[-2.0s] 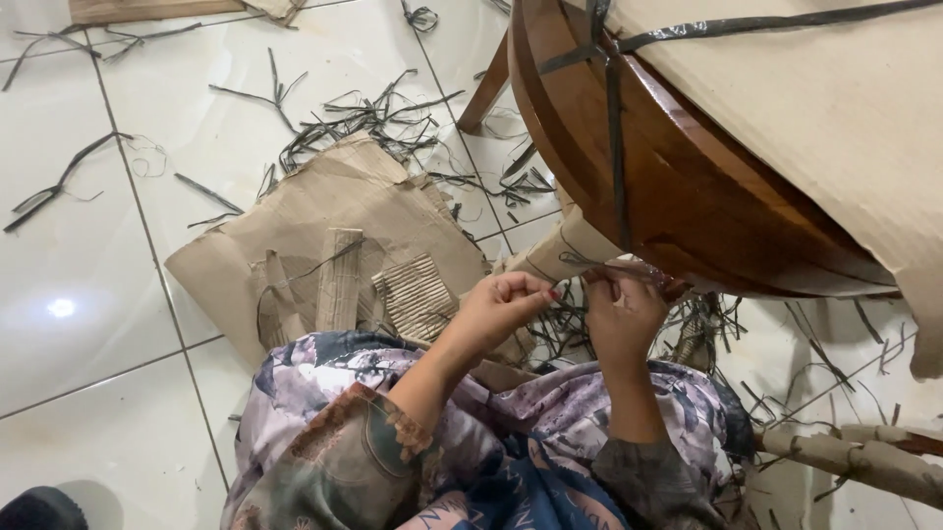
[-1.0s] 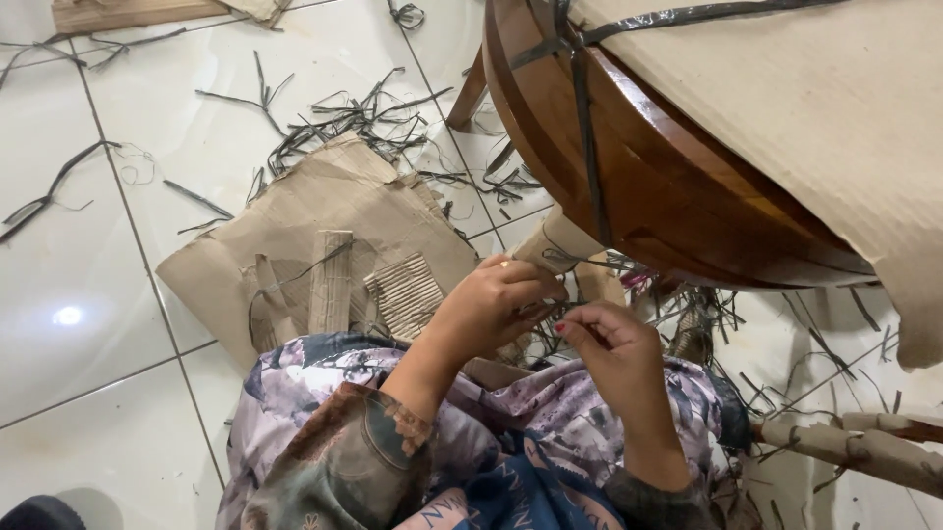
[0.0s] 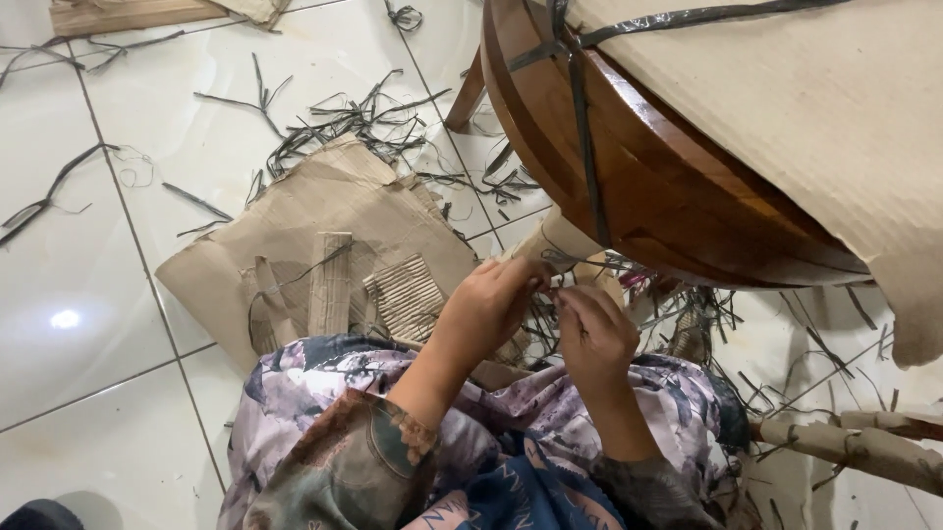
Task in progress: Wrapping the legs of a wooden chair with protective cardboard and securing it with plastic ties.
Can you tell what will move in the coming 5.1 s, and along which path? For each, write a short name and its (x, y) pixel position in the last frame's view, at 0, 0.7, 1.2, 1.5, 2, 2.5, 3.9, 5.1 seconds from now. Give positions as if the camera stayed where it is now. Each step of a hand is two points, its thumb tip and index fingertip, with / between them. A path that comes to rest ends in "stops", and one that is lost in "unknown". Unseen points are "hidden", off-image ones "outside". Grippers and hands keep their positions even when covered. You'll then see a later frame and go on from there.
left hand: (545, 280)/(548, 281) (537, 320)/(534, 271) (534, 324)/(530, 274) (540, 294)/(495, 245) (541, 294)/(509, 241) (516, 289)/(506, 250) (514, 379)/(496, 364) (531, 348)/(522, 357)
right hand: (563, 295)/(559, 287) (543, 306)/(547, 292) (555, 297)/(550, 291) (557, 284)/(547, 286) (551, 286)/(543, 287) (573, 277)/(567, 286) (534, 359)/(543, 329) (546, 360)/(534, 343)

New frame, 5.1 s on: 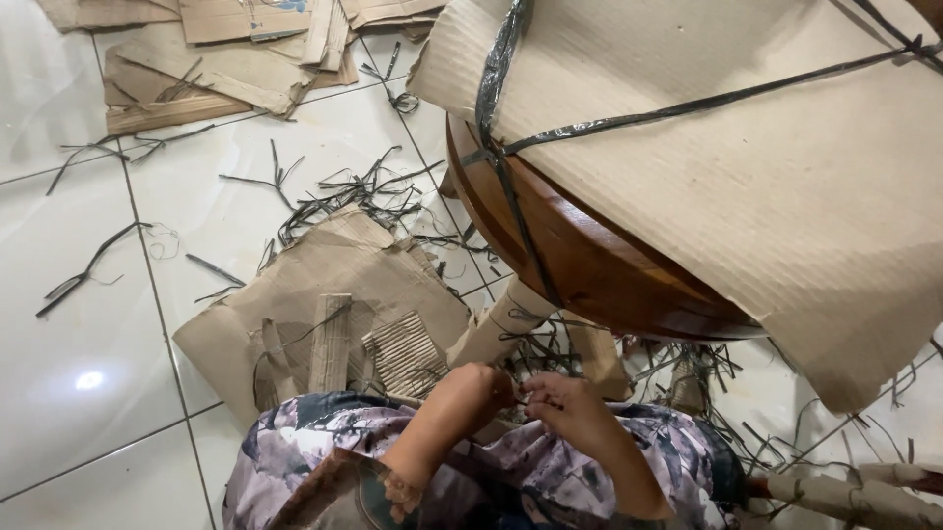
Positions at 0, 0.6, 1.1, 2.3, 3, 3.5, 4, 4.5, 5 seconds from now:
black plastic tie: (519, 395) (518, 383) (523, 385) (528, 352) (503, 319) (490, 329) (487, 340) (497, 357) (488, 366)
left hand: (515, 398)/(508, 408) (471, 375)/(454, 386) (463, 366)/(449, 379) (447, 360)/(444, 357) (473, 322)/(470, 294) (475, 318)/(478, 311) (469, 327)/(468, 332) (480, 356)/(478, 352) (496, 358)/(492, 362)
right hand: (529, 410)/(517, 393) (583, 389)/(575, 394) (593, 402)/(589, 409) (622, 348)/(625, 346) (553, 315)/(548, 326) (520, 329)/(525, 334) (509, 351)/(514, 348) (524, 368)/(526, 367) (491, 387)/(488, 383)

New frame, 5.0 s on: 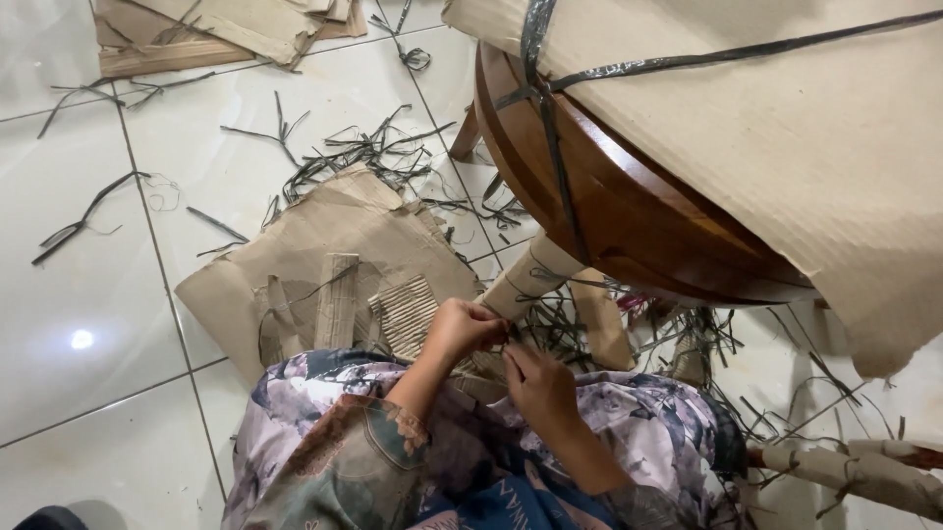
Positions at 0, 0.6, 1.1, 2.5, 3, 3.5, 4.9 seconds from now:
black plastic tie: (504, 334) (534, 318) (502, 337) (501, 322) (501, 330) (499, 320) (517, 327)
left hand: (512, 327)/(507, 331) (507, 327)/(505, 329) (511, 327)/(509, 330) (507, 340)/(505, 340) (505, 343)/(505, 344) (491, 323)/(493, 340) (512, 327)/(513, 326)
right hand: (507, 355)/(503, 352) (573, 333)/(563, 335) (500, 360)/(498, 353) (500, 324)/(502, 339) (506, 326)/(511, 337) (516, 343)/(519, 348) (531, 331)/(528, 328)

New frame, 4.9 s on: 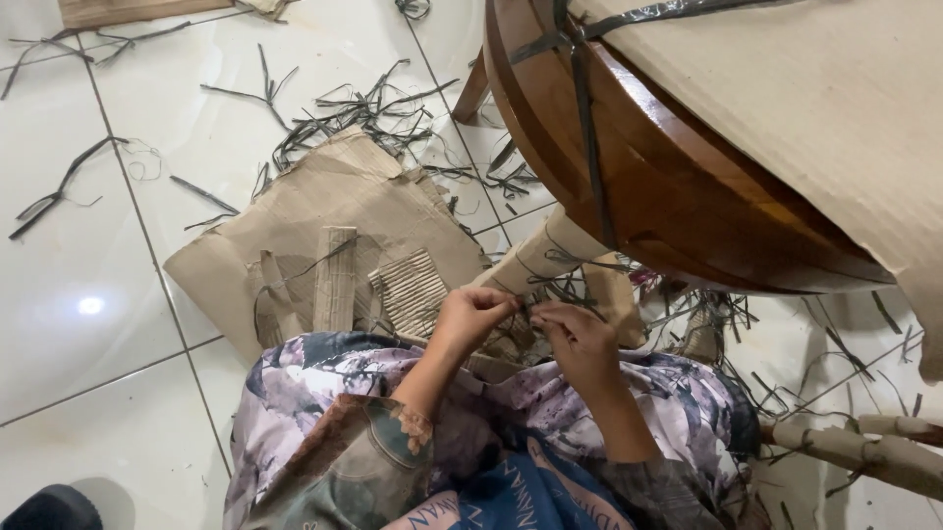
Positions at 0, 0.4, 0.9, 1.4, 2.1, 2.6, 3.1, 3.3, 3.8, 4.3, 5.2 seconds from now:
black plastic tie: (523, 308) (511, 317) (513, 300) (515, 298) (515, 298) (507, 293) (507, 292) (508, 293) (513, 305) (512, 301) (509, 298)
right hand: (538, 313)/(534, 310) (506, 332)/(509, 329) (517, 316)/(516, 307) (515, 298)/(520, 302) (518, 301)/(515, 299) (516, 313)/(512, 298) (532, 303)/(520, 290) (532, 305)/(514, 296) (515, 316)/(520, 312) (519, 305)/(521, 303) (516, 321)/(515, 300)

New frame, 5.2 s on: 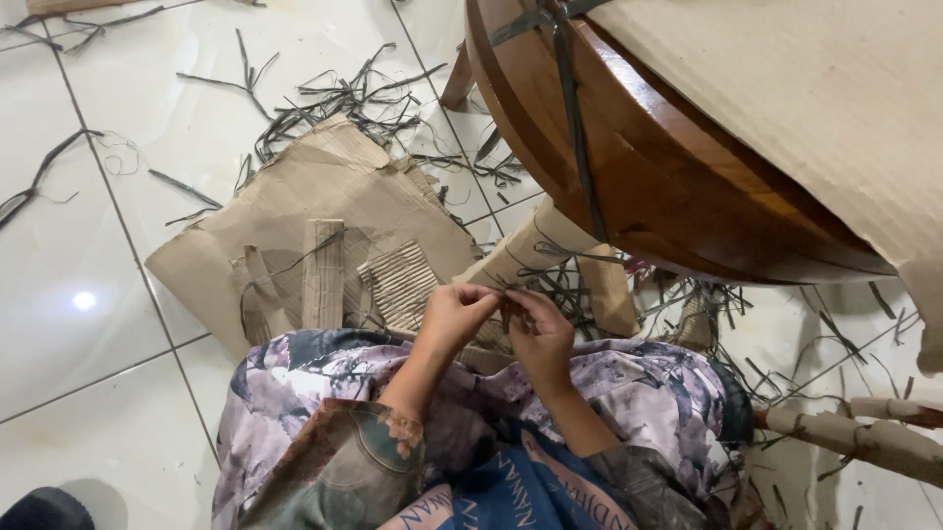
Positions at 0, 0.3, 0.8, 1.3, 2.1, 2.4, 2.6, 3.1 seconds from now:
left hand: (497, 307)/(503, 304) (501, 304)/(506, 295) (499, 304)/(503, 300) (483, 302)/(475, 286) (509, 395)/(512, 381) (508, 397)/(508, 381) (508, 404)/(503, 387) (505, 398)/(497, 386)
right hand: (509, 312)/(507, 291) (509, 298)/(506, 294) (513, 296)/(511, 298) (556, 281)/(562, 275) (561, 290)/(551, 280) (614, 289)/(618, 268) (551, 304)/(552, 297) (537, 287)/(533, 295)

